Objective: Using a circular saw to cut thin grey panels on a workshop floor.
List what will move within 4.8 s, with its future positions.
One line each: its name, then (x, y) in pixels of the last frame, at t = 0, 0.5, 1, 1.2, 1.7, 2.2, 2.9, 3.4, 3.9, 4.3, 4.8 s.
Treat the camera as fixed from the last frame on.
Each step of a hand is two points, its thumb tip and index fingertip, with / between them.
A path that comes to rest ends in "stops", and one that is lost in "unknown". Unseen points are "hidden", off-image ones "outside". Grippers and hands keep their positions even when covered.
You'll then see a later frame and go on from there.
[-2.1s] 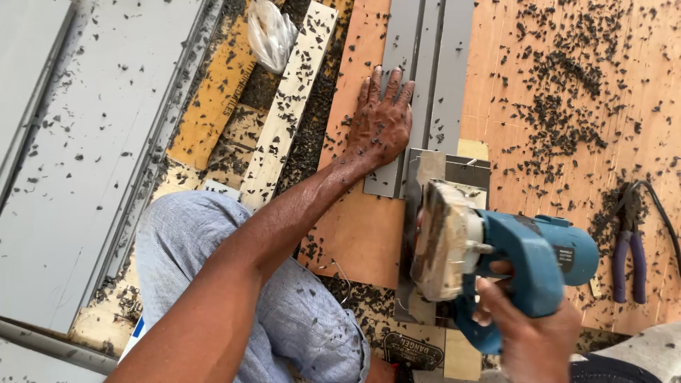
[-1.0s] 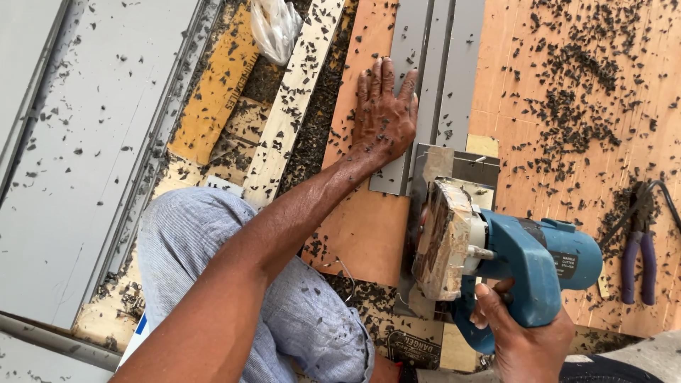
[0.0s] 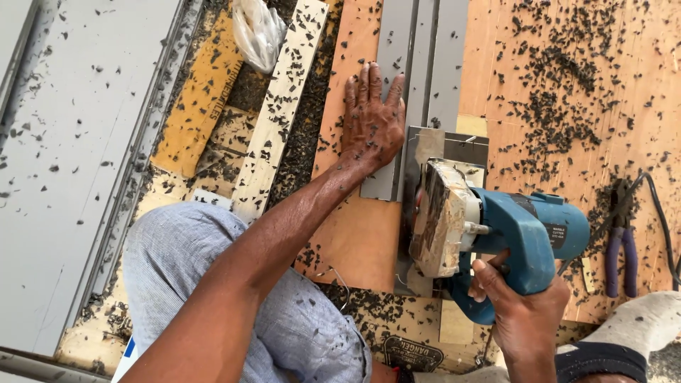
blue circular saw: (490, 231) (487, 214) (489, 181) (490, 167) (487, 172) (487, 182) (495, 131) (501, 80) (509, 49) (505, 55) (501, 88)
grey panel with two grooves: (419, 80) (418, 77) (416, 74) (413, 69) (417, 64) (419, 65) (412, 60) stops
left hand: (399, 103)/(397, 72) (397, 100)/(396, 69) (396, 101)/(395, 68) (396, 99)/(395, 67) (397, 100)/(396, 67) (398, 103)/(397, 70) (396, 106)/(396, 72) (397, 108)/(398, 73) (397, 113)/(396, 76) (396, 114)/(396, 77) (399, 121)/(394, 85)
right hand: (478, 264)/(488, 258) (477, 245)/(481, 246) (482, 207)/(488, 202) (481, 193)/(488, 188) (478, 195)/(484, 192) (470, 209)/(477, 209) (482, 153)/(489, 153) (494, 96)/(502, 87) (498, 57)/(502, 57) (497, 67)/(503, 56) (486, 97)/(491, 99)

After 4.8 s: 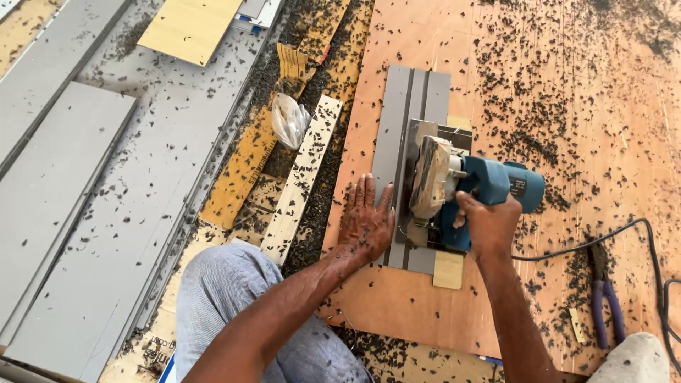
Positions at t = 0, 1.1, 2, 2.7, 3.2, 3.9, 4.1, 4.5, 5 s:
blue circular saw: (468, 186) (469, 141) (458, 150) (461, 204) (464, 183) (465, 177) (465, 172) (464, 154) (462, 121)
grey panel with two grooves: (399, 165) (396, 178) (382, 191) (383, 236) (388, 237) (387, 246) (389, 243) (393, 240) (397, 233)
left hand: (392, 210)/(387, 182) (391, 128)/(391, 120) (382, 84)/(396, 71) (387, 136)/(398, 122) (388, 142)/(397, 125) (390, 145)/(397, 121) stops
right hand: (458, 193)/(462, 194) (460, 146)/(469, 143) (449, 161)/(459, 157) (452, 224)/(459, 224) (456, 200)/(463, 200) (457, 191)/(463, 191) (458, 186)/(464, 187) (460, 165)/(464, 161) (458, 129)/(459, 126)

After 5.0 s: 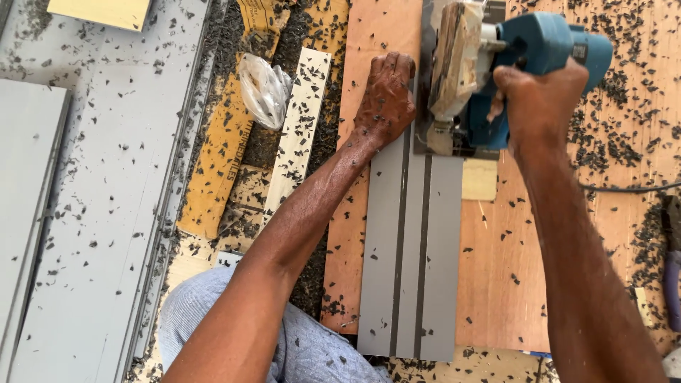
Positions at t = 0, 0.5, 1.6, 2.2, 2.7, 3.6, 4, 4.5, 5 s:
blue circular saw: (509, 59) (507, 20) (512, 270) (488, 274) (489, 274) (487, 227) (491, 174) (491, 147) (498, 109)
grey panel with two grooves: (413, 211) (415, 213) (401, 216) (394, 215) (394, 213) (395, 214) (398, 215) (400, 213) (410, 212)
left hand: (402, 99)/(404, 59) (396, 87)/(406, 68) (389, 94)/(397, 69) (389, 96)/(396, 73) (389, 95)/(396, 71) (390, 98)/(398, 70) (394, 99)/(399, 69) (400, 97)/(398, 61) (403, 97)/(399, 55)
right hand: (502, 71)/(504, 65) (501, 5)/(503, 15) (507, 306)/(512, 300) (476, 316)/(487, 304) (478, 318)/(491, 305) (483, 264)/(485, 269) (488, 203)/(501, 194) (485, 170)/(493, 166) (496, 124)/(500, 116)

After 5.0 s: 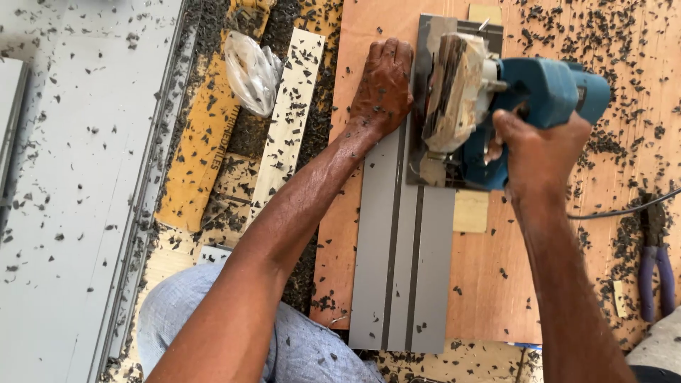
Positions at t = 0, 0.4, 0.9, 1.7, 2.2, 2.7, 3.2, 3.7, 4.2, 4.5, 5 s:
blue circular saw: (505, 98) (510, 38) outside (510, 266) (488, 268) (486, 271) (484, 262) (482, 240) (487, 176) (493, 142) (497, 106)
grey panel with two grooves: (406, 202) (410, 204) (405, 208) (394, 203) (390, 201) (388, 202) (388, 199) (387, 202) (385, 203) (388, 202) (401, 206)
left hand: (403, 83)/(401, 37) (396, 79)/(403, 46) (388, 74)/(397, 51) (383, 75)/(396, 53) (381, 76)/(392, 54) (383, 79)/(391, 48) (386, 74)/(392, 40) (385, 81)/(393, 49) (389, 85)/(392, 48) (388, 82)/(394, 48) (398, 88)/(396, 42)
right hand: (503, 114)/(507, 106) (510, 39)/(517, 29) outside (510, 313)/(521, 285) (476, 315)/(487, 300) (477, 321)/(489, 304) (470, 306)/(477, 309) (472, 281)/(480, 281) (482, 206)/(493, 195) (483, 168)/(490, 162) (495, 129)/(503, 116)

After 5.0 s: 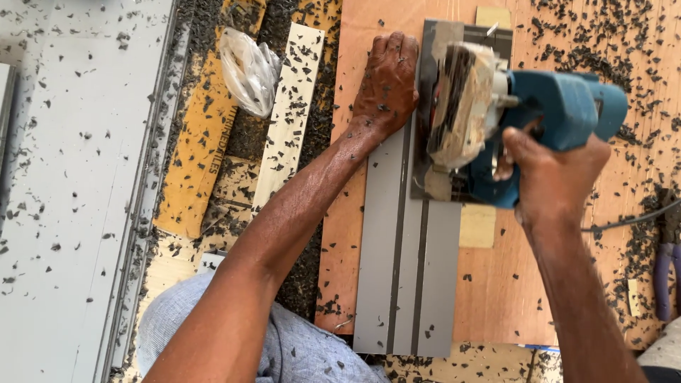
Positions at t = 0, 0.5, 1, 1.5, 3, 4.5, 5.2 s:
blue circular saw: (515, 109) (508, 37) outside (657, 130) outside stops
grey panel with two grooves: (410, 207) (419, 204) (415, 205) (406, 207) (405, 207) (496, 218) (464, 181)
left hand: (408, 87)/(406, 39) (405, 80)/(412, 34) (402, 62)/(411, 40) (394, 63)/(405, 48) (386, 106)/(402, 75) (470, 233)/(466, 231) (440, 209)/(434, 205)
right hand: (514, 133)/(522, 119) (532, 22)/(532, 20) outside outside (470, 280)/(494, 269) (473, 293)/(502, 263) (429, 263)/(456, 253)

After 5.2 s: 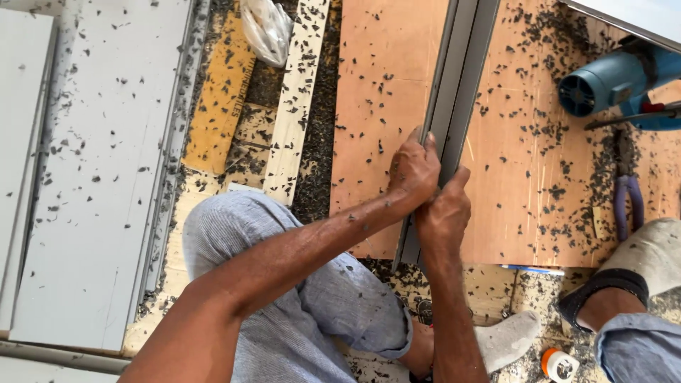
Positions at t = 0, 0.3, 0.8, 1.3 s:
grey panel with two grooves: (452, 106) (449, 89) (439, 90) (466, 58)
left hand: (433, 137)/(427, 141) (469, 146)/(419, 117) (473, 123)/(454, 99) (454, 114)/(458, 118)
right hand: (427, 183)/(451, 171) (417, 179)/(439, 166) (477, 182)/(471, 148) (401, 195)/(408, 192)

